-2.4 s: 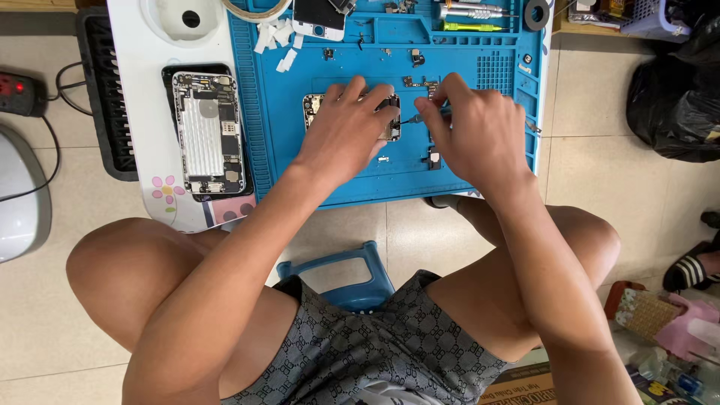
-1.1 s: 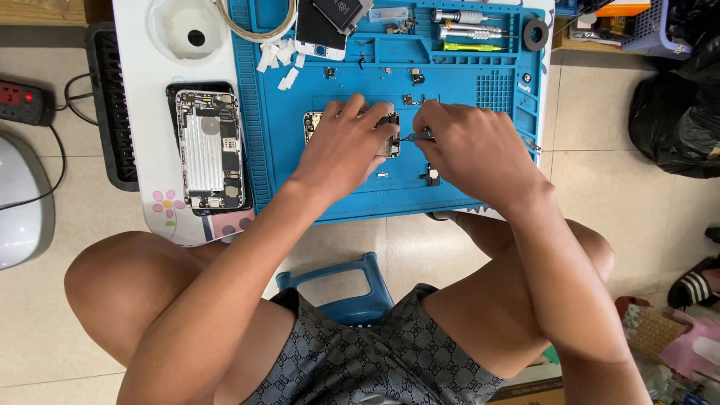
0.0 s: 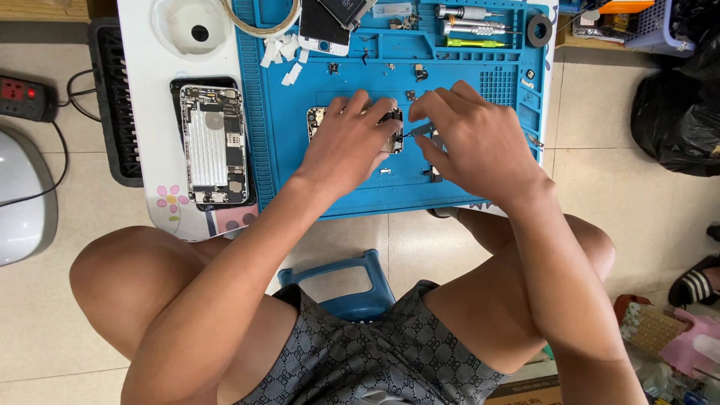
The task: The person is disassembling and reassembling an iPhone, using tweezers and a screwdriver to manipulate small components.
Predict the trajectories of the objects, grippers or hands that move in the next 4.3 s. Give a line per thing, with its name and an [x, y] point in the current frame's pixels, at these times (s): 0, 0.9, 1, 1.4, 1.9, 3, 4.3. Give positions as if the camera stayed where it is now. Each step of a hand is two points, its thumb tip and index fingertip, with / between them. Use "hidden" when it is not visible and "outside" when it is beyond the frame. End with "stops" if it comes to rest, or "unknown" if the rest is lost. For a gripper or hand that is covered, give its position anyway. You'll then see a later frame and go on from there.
gold iPhone rear housing: [356, 130] [356, 130] [356, 130] [357, 131] [357, 129] [381, 129] [392, 194]
teal precision screwdriver: [432, 129] [437, 126] [437, 126] [437, 125] [597, 60] [536, 84] [536, 84]
curved metal tweezers: hidden hidden hidden hidden [506, 165] [506, 163] [482, 185]
left hand: [380, 154]/[391, 131] [380, 154]/[392, 131] [379, 154]/[391, 131] [380, 154]/[392, 130] [386, 154]/[400, 118] [401, 97]/[428, 51] [388, 150]/[378, 137]
right hand: [418, 133]/[417, 116] [427, 129]/[430, 118] [427, 130]/[429, 120] [429, 127]/[431, 119] [595, 56]/[598, 51] [503, 172]/[511, 169] [460, 190]/[452, 166]

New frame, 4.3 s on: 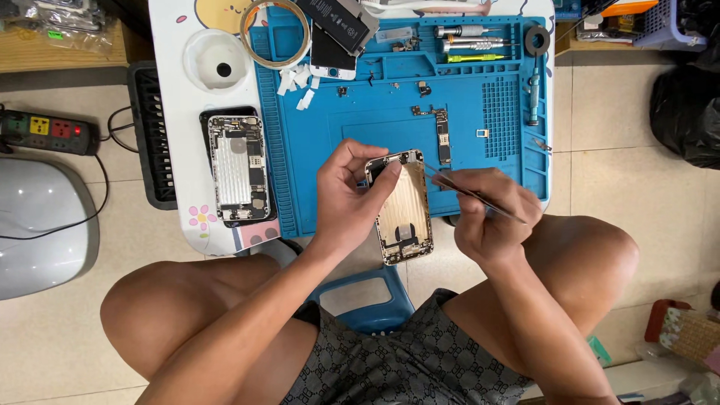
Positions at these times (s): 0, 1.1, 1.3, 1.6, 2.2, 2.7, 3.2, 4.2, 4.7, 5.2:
gold iPhone rear housing: [399, 207] [428, 210] [428, 211] [428, 212] [428, 211] [428, 212] [429, 210] [406, 178] [271, 96] [229, 87]
curved metal tweezers: [475, 196] [481, 207] [481, 209] [479, 209] [478, 206] [482, 210] [474, 214] [509, 178] [510, 153] [497, 139]
left hand: [394, 167]/[383, 156] [417, 176]/[401, 170] [418, 176]/[401, 171] [420, 179]/[403, 174] [421, 178]/[403, 173] [421, 178]/[404, 173] [419, 176]/[401, 172] [394, 143]/[382, 135] [242, 34]/[226, 11] [208, 18]/[191, 9]
right hand: [459, 201]/[452, 178] [450, 197]/[449, 189] [449, 197]/[448, 189] [447, 199]/[448, 189] [448, 193]/[445, 186] [447, 193]/[446, 188] [440, 194]/[438, 190] [481, 158]/[460, 156] [490, 137]/[483, 132] [481, 122]/[474, 115]

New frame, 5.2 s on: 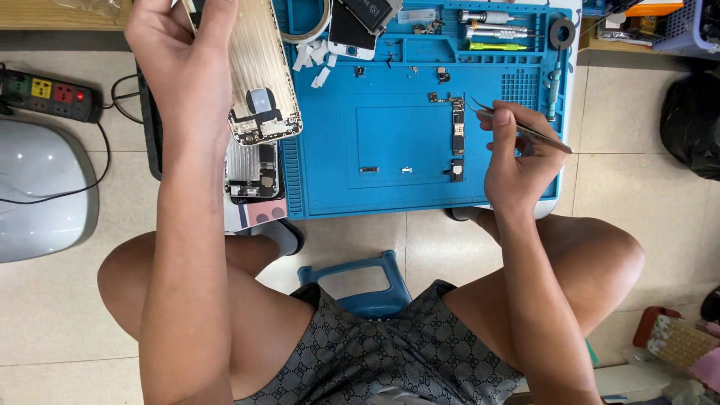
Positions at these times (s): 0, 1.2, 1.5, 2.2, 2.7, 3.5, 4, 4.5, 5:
gold iPhone rear housing: [250, 54] [202, 42] [214, 45] [228, 49] [232, 51] [314, 82] [315, 105] [341, 121] [363, 138]
curved metal tweezers: [522, 128] [355, 91] [352, 89] [348, 90] [350, 88] [459, 225] [452, 221] [452, 220] [459, 220]
left hand: outside outside/[162, 15] outside/[179, 16] outside/[186, 23] outside/[193, 24] [318, 12]/[292, 54] [322, 43]/[326, 30] [348, 64]/[352, 48] [377, 86]/[382, 76]
right hand: [504, 111]/[497, 103] [334, 87]/[333, 92] [330, 88]/[330, 89] [327, 86]/[330, 89] [327, 86]/[331, 95] [443, 217]/[439, 212] [435, 214]/[433, 208] [435, 212]/[434, 206] [442, 212]/[442, 204]

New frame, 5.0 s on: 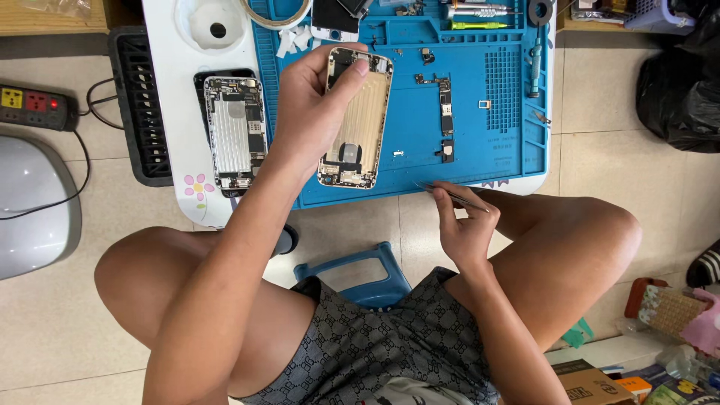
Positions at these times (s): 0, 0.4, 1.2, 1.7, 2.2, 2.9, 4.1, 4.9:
gold iPhone rear housing: [354, 118] [357, 119] [357, 119] [357, 117] [355, 117] [354, 115] [357, 115] [408, 144]
curved metal tweezers: [454, 198] [450, 199] [453, 198] [451, 197] [449, 200] [444, 196] [474, 195] [469, 129]
left hand: [365, 63]/[370, 53] [370, 65]/[373, 53] [369, 64]/[374, 54] [369, 62]/[373, 52] [367, 61]/[371, 54] [363, 59]/[369, 50] [367, 62]/[373, 52] [408, 101]/[427, 80]
right hand: [437, 191]/[436, 184] [434, 191]/[432, 186] [436, 192]/[436, 186] [433, 192]/[433, 187] [430, 194]/[430, 188] [427, 188]/[427, 182] [449, 186]/[453, 182] [431, 104]/[432, 102]

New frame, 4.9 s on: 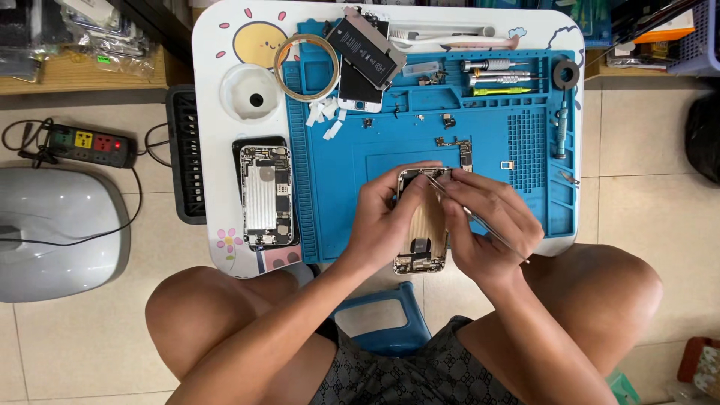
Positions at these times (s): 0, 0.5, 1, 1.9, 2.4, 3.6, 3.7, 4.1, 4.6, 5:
gold iPhone rear housing: [421, 220] [431, 227] [432, 229] [431, 231] [433, 230] [402, 205] [402, 207] [405, 213] [401, 212] [420, 233]
teal precision screwdriver: [561, 129] [561, 129] [561, 129] [561, 129] [561, 129] [561, 129] [561, 129] [567, 114] [586, 122] [494, 208]
curved metal tweezers: [478, 219] [476, 233] [473, 238] [473, 245] [479, 246] [549, 182] [548, 179] [544, 169] stops
left hand: [422, 180]/[440, 162] [426, 194]/[445, 171] [425, 202]/[443, 177] [424, 201]/[442, 175] [427, 202]/[445, 175] [389, 163]/[406, 147] [389, 163]/[410, 148] [398, 171]/[417, 150] [398, 167]/[414, 154] [425, 195]/[445, 179]
right hand: [441, 193]/[443, 189] [446, 208]/[442, 205] [441, 214]/[440, 210] [442, 218]/[440, 216] [445, 221]/[445, 218] [548, 179]/[550, 161] [545, 181]/[546, 163] [568, 114]/[579, 102] [586, 109]/[582, 109] [472, 205]/[474, 187]

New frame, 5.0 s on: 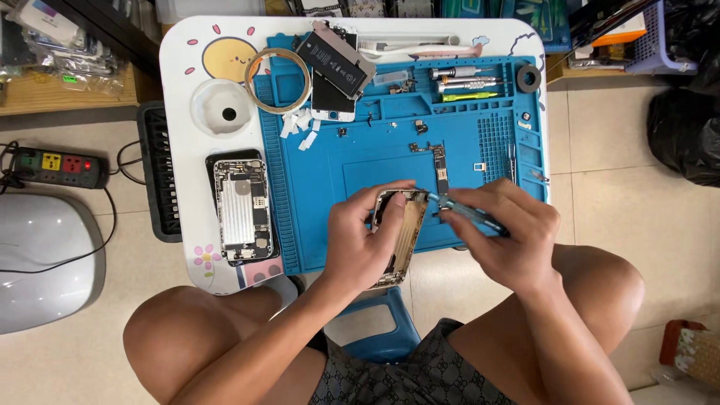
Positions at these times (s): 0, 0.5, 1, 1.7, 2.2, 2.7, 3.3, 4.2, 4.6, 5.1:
gold iPhone rear housing: [394, 239] [395, 223] [396, 222] [398, 223] [398, 223] [399, 224] [397, 223] [378, 220] [381, 219] [384, 218]
teal precision screwdriver: [464, 210] [464, 226] [469, 229] [474, 229] [473, 231] [472, 231] [469, 232] [440, 220] stops
left hand: [397, 200]/[415, 185] [398, 196]/[418, 177] [400, 203]/[416, 187] [403, 205]/[419, 191] [405, 206]/[419, 194] [404, 206]/[418, 194] [401, 205]/[416, 193] [388, 202]/[396, 191] [389, 200]/[398, 191] [391, 199]/[402, 192]
right hand: [442, 208]/[442, 191] [438, 214]/[442, 214] [442, 217]/[447, 217] [449, 215]/[454, 219] [449, 215]/[455, 221] [449, 215]/[453, 221] [447, 214]/[450, 219] [434, 205]/[426, 220] [426, 215]/[428, 207] [436, 206]/[429, 218]

